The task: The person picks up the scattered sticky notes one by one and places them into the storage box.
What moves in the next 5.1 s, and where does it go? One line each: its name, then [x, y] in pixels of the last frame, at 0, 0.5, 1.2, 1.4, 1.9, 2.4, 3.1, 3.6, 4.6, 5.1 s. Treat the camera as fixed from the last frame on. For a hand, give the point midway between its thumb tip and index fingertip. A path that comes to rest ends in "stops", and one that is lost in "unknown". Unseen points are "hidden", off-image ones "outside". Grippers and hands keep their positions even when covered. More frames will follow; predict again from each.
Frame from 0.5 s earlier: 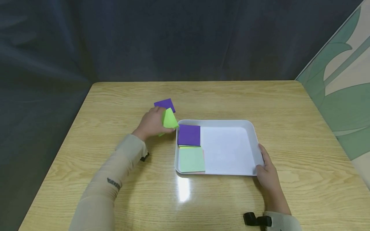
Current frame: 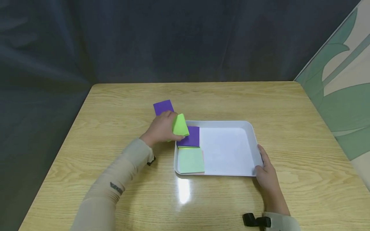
lime green sticky note pad: [179, 126] [185, 131] [192, 141] [194, 145] [195, 154] [195, 157] [195, 159] [192, 160] stops
left hand: [185, 127] [191, 132] [198, 142] [200, 147] [201, 156] [200, 159] [201, 160] [200, 154] [186, 125] [181, 118]

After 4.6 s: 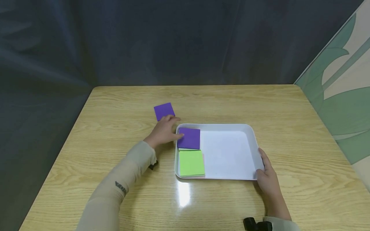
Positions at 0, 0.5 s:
left hand: [187, 127] [181, 120]

